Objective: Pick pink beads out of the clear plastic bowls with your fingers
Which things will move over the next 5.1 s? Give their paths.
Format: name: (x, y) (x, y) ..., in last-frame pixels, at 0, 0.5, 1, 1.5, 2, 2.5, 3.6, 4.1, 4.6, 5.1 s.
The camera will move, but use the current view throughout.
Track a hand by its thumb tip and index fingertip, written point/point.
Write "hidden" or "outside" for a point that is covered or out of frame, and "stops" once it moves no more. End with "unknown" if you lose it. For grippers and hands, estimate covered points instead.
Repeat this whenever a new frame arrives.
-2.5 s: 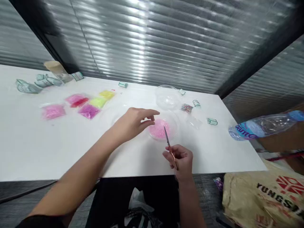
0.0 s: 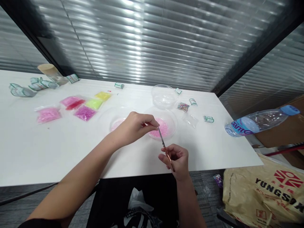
left hand: (157, 127)/(158, 129) (157, 128)/(158, 129) (157, 129)/(158, 131) (156, 131)/(159, 128) (157, 137)/(160, 136) (156, 138)/(160, 134) (128, 125)/(132, 127) (128, 127)/(131, 129) (125, 124)/(129, 127) (127, 125)/(130, 128)
right hand: (157, 155)/(162, 154) (157, 156)/(162, 154) (157, 157)/(162, 155) (156, 157)/(160, 155) (156, 162)/(162, 157) (155, 161)/(161, 157) (160, 150)/(163, 151) stops

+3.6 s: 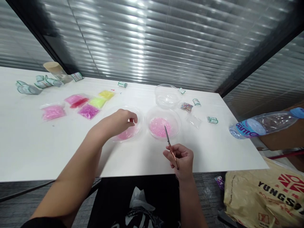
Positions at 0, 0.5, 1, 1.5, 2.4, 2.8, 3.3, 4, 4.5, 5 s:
small rose-gold scissors: (171, 148) (171, 148) (171, 148) (171, 148) (168, 153) (167, 157) (166, 157) (167, 154) (172, 147) (172, 147)
tiny pink bead: hidden hidden hidden hidden (153, 127) (155, 135) hidden hidden hidden hidden
left hand: (131, 124)/(135, 126) (131, 126)/(134, 128) (128, 123)/(132, 126) (131, 124)/(133, 127) (152, 129)/(155, 127) (155, 138)/(160, 136) (155, 143)/(163, 144) (155, 140)/(164, 135) (127, 135)/(131, 133) (126, 131)/(130, 133)
right hand: (163, 150)/(166, 151) (163, 150)/(165, 151) (163, 150)/(166, 151) (163, 151)/(166, 151) (159, 160)/(165, 157) (158, 166)/(166, 161) (158, 167)/(165, 162) (158, 162)/(164, 160) (164, 149)/(167, 151) (164, 149)/(167, 150)

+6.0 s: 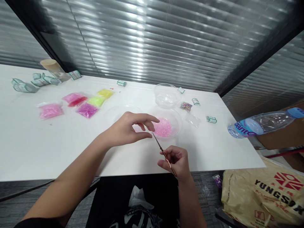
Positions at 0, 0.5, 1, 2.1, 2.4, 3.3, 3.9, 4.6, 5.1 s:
small rose-gold scissors: (164, 155) (164, 155) (168, 151) (171, 146) (171, 146) (167, 150) (165, 157) (164, 155) (172, 146)
left hand: (151, 135)/(159, 123) (153, 142)/(165, 127) (147, 129)/(154, 115) (133, 131)/(134, 136) (131, 130)/(133, 135) (149, 126)/(152, 124) (154, 142)/(158, 141) (153, 142)/(160, 140) (129, 128)/(134, 130)
right hand: (156, 163)/(162, 159) (155, 165)/(162, 160) (159, 156)/(164, 154) (163, 148)/(166, 149) (163, 148)/(165, 150) (159, 156)/(164, 154) (156, 167)/(163, 161) (156, 164)/(162, 160) (164, 149)/(166, 149)

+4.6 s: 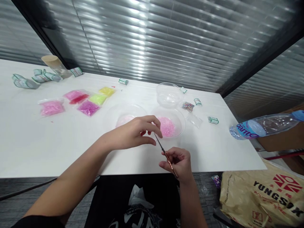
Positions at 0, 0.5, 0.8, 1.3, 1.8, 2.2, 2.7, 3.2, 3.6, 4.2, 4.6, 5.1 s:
small rose-gold scissors: (166, 155) (173, 146) (173, 146) (173, 149) (170, 150) (170, 150) (170, 150) (171, 147) (174, 146) stops
left hand: (155, 142)/(162, 140) (131, 127)/(136, 129) (131, 132)/(137, 134) (136, 126)/(142, 128) (162, 136)/(168, 133) (162, 134)/(167, 135) (162, 134)/(168, 136) (163, 131)/(168, 132) (158, 117)/(161, 118) (135, 126)/(141, 129) (135, 128)/(138, 131) (139, 125)/(138, 131)
right hand: (157, 164)/(164, 160) (165, 148)/(167, 149) (166, 148)/(167, 149) (164, 151)/(167, 150) (161, 152)/(165, 152) (160, 153)/(165, 152) (160, 154)/(165, 153) (162, 150)/(165, 149) (166, 147)/(168, 147) (169, 148)/(171, 146) stops

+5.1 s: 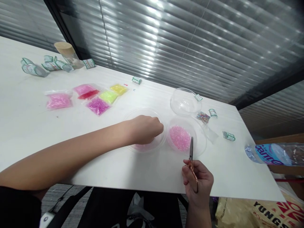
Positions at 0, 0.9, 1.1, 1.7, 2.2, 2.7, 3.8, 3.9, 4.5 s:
tiny pink bead: hidden (193, 128) (189, 134) hidden hidden hidden hidden hidden hidden
left hand: (153, 133)/(150, 139) (191, 127)/(194, 131) (189, 134)/(192, 139) (188, 149)/(191, 154) (187, 151)/(192, 157) (173, 127)/(181, 129) (143, 134)/(146, 137) (143, 134)/(147, 137) unknown
right hand: (182, 166)/(184, 163) (184, 166)/(184, 165) (179, 172)/(183, 169) (177, 173)/(183, 171) (176, 174)/(181, 170) (177, 166)/(180, 165) (181, 165)/(182, 165) stops

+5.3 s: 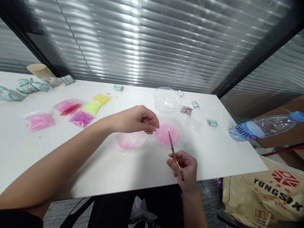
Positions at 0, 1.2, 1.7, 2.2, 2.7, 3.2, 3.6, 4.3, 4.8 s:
tiny pink bead: (156, 129) (164, 130) hidden hidden hidden hidden hidden hidden hidden
left hand: (154, 130)/(157, 131) (163, 129)/(167, 132) (163, 136)/(168, 138) (164, 139)/(167, 141) (139, 123)/(147, 123) (127, 135)/(134, 138) (126, 145)/(132, 146) (141, 125)/(141, 131) (160, 129)/(163, 130)
right hand: (166, 158)/(169, 160) (163, 161)/(168, 160) (162, 164)/(168, 162) (163, 165)/(168, 163) (166, 160)/(169, 159) (168, 158)/(171, 159) (169, 158)/(171, 159) (168, 157)/(170, 158) (165, 163)/(168, 160)

